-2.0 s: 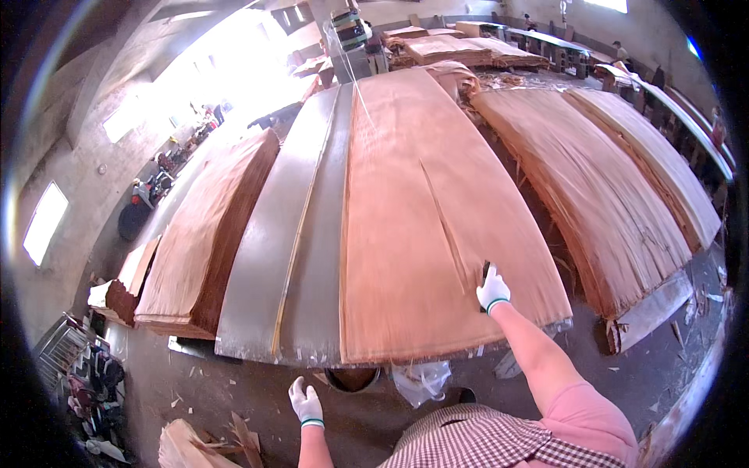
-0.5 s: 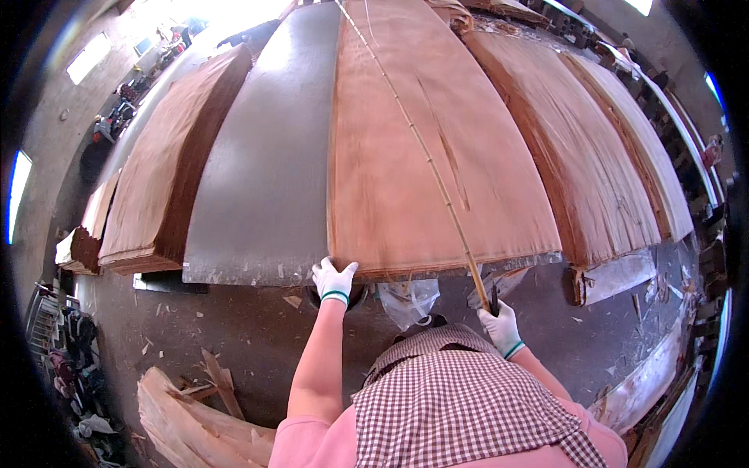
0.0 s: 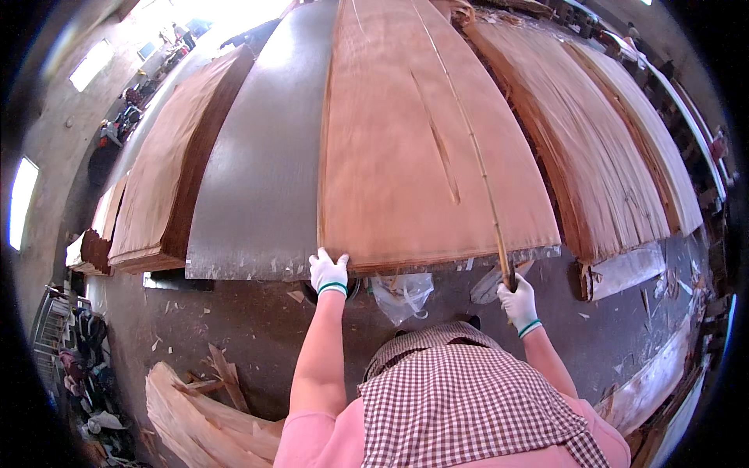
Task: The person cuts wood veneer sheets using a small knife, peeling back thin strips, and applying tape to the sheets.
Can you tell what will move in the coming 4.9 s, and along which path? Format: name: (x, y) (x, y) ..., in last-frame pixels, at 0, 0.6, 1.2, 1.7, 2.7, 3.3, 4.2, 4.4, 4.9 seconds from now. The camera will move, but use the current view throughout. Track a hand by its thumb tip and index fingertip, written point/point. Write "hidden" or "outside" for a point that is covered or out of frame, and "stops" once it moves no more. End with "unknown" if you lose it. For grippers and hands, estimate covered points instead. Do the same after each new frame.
small dark knife: (511, 277) (543, 284) (506, 281) (521, 264) (533, 218) (484, 292) (442, 210) (409, 181) (274, 254)
long bamboo stick: (474, 143) (500, 146) (497, 259) (512, 255) (502, 104) (288, 152) (271, 265) stops
large veneer sheet with a split: (427, 152) (434, 148) (467, 127) (515, 118) (497, 101) (416, 126) (389, 144) (382, 138) (333, 144)
left hand: (345, 257)/(321, 251) (331, 242)/(329, 242) (545, 190)/(543, 181) (556, 185)/(551, 176) (509, 131)/(506, 120) (294, 212)/(296, 196) (321, 242)/(321, 229) (363, 250)/(369, 238) (204, 190)/(209, 188)
right hand: (500, 286)/(502, 286) (534, 288)/(535, 286) (503, 287)/(504, 280) (515, 274)/(511, 268) (531, 231)/(526, 230) (492, 280)/(496, 269) (432, 214)/(437, 214) (401, 187)/(408, 185) (268, 265)/(283, 235)

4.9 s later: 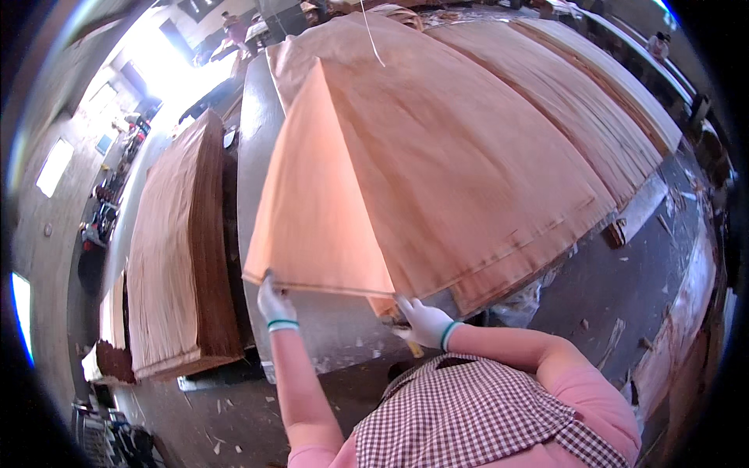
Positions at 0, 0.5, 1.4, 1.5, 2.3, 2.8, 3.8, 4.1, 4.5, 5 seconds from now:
small dark knife: (399, 318) (401, 322) (456, 436) (414, 461) outside outside (287, 444) (275, 379) (271, 339) (267, 320)
large veneer sheet with a split: (392, 181) (355, 194) (447, 131) stops
long veneer patch strip: hidden hidden outside outside outside outside (221, 288) (231, 243) (256, 219) (282, 210)
left hand: (267, 274)/(269, 269) (256, 351)/(257, 341) (357, 393)/(366, 393) (347, 389)/(351, 391) (326, 397)/(329, 395) outside (151, 197)/(162, 190) (175, 170)/(185, 165) (214, 162)/(219, 162) (275, 123)/(274, 115)
right hand: (398, 333)/(400, 294) (405, 330)/(406, 302) (454, 433)/(456, 431) (409, 460)/(410, 459) outside outside (284, 443)/(296, 435) (286, 372)/(285, 373) (278, 327)/(275, 330) (284, 328)/(290, 324)

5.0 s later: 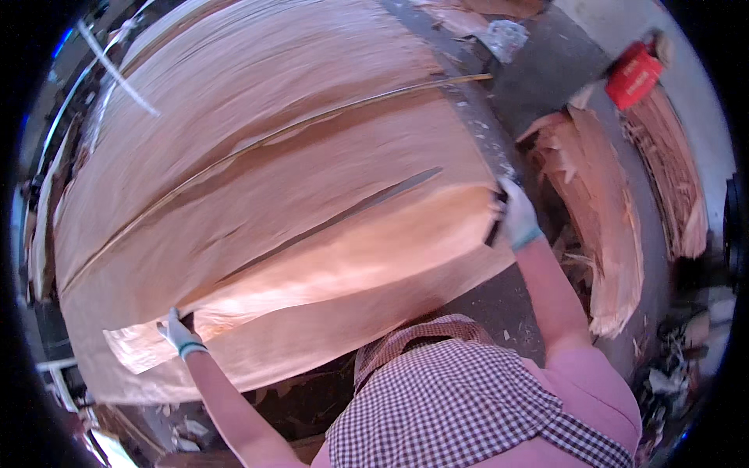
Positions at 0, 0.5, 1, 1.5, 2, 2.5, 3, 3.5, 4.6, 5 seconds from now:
small dark knife: (496, 222) (493, 225) (483, 215) (492, 180) (481, 181) (300, 206) (315, 200) (278, 263) (332, 254) (286, 260)
long veneer patch strip: (328, 263) (312, 235) (312, 226) (318, 227) (319, 226) (287, 239) (283, 226) (285, 229) (341, 233) (341, 233)
left hand: (172, 307)/(159, 316) (271, 287)/(250, 269) (275, 283)/(252, 269) unknown
right hand: (505, 182)/(496, 184) (483, 203)/(481, 209) (470, 192)/(473, 205) (479, 179)/(480, 187) (474, 187)/(478, 180) (299, 212)/(304, 217) (307, 202)/(312, 205) (269, 263)/(264, 264) (347, 256)/(352, 251) (524, 178)/(526, 173)

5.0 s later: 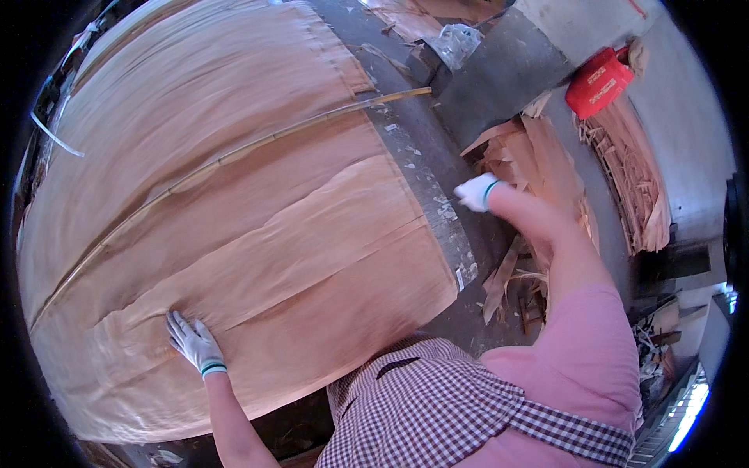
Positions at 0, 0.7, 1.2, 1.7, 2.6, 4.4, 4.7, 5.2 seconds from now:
small dark knife: (207, 314) (148, 321) (233, 244) (337, 193) (399, 200) (583, 268) (577, 239) (512, 300)
wide veneer offcut: hidden hidden hidden hidden (248, 248) (607, 232) (584, 207) (591, 200)
thin veneer ribbon: hidden hidden hidden hidden hidden (489, 289) (495, 280) (537, 264)
left hand: (195, 321)/(173, 311) (190, 321)/(173, 315) (182, 325)/(169, 317) (249, 283)/(226, 266) (258, 272)/(239, 259) (579, 263)/(580, 250) (567, 252)/(571, 237) (510, 292)/(508, 288)
right hand: (464, 205)/(467, 198) (151, 320)/(154, 311) (236, 247)/(240, 240) (345, 197)/(347, 192) (380, 210)/(376, 195) (583, 275)/(582, 255) (571, 237)/(569, 237) (582, 221)/(587, 222)

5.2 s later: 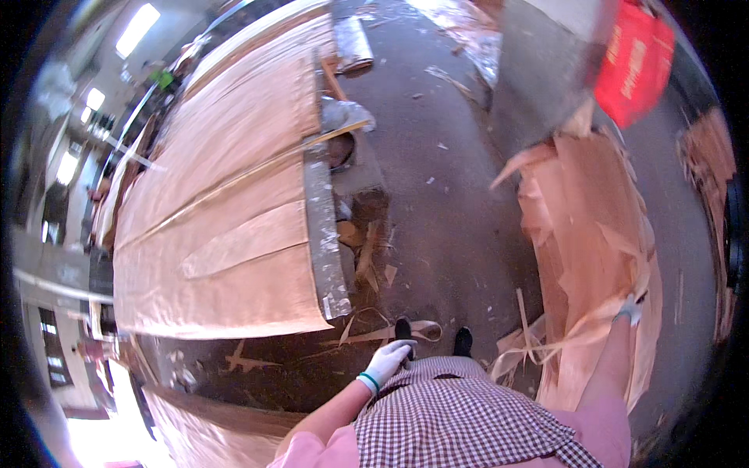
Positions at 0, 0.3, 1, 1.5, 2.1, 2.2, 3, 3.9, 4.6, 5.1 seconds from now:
small dark knife: (408, 357) (384, 370) (292, 224) (173, 192) (142, 149) (138, 144) (115, 192) (69, 253) (170, 291) (234, 355)
thin veneer ribbon: (568, 337) (586, 313) stops
white paper tape strip: (135, 158) (135, 158) (135, 158) (135, 158) (135, 158) (135, 158) (128, 169) (80, 234) (130, 234) (186, 243)
left hand: (407, 347)/(416, 344) (379, 357)/(386, 353) (220, 320)/(234, 326) (189, 289)/(194, 286) (182, 241)/(183, 238) (179, 245)/(181, 242) (149, 220)/(148, 215) (93, 164)/(95, 155) (104, 178)/(107, 175) (110, 165)/(111, 164)
right hand: (633, 293)/(643, 296) (534, 280)/(538, 284) (297, 199)/(294, 211) (164, 185)/(167, 186) (132, 144)/(138, 142) (129, 138)/(134, 137) (109, 185)/(111, 188) (67, 248)/(72, 248) (167, 292)/(171, 294) (229, 354)/(236, 359)

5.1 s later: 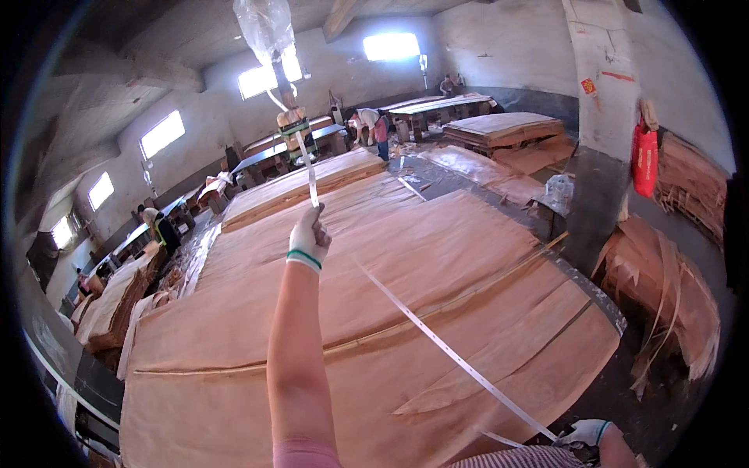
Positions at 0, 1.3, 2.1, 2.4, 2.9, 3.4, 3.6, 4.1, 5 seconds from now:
small dark knife: (565, 440) (515, 438) (429, 419) (430, 419) (489, 409) (497, 348) (493, 345) (650, 336) (590, 304)
white paper tape strip: (456, 357) (515, 440) (426, 429) (449, 435) (487, 427) (506, 391) (505, 388) (615, 364) (604, 316)
left hand: (316, 207)/(322, 208) (483, 438)/(487, 434) (388, 407)/(386, 400) (403, 423)/(402, 409) (466, 419)/(465, 399) (477, 360)/(474, 337) (478, 361)/(478, 346) (488, 354)/(477, 345) (583, 319)/(576, 297)
right hand: (561, 444)/(562, 448) (504, 447)/(503, 444) (418, 421)/(417, 427) (433, 421)/(439, 420) (483, 414)/(488, 418) (484, 348)/(486, 354) (488, 352)/(493, 358) (654, 326)/(652, 327) (581, 304)/(583, 311)

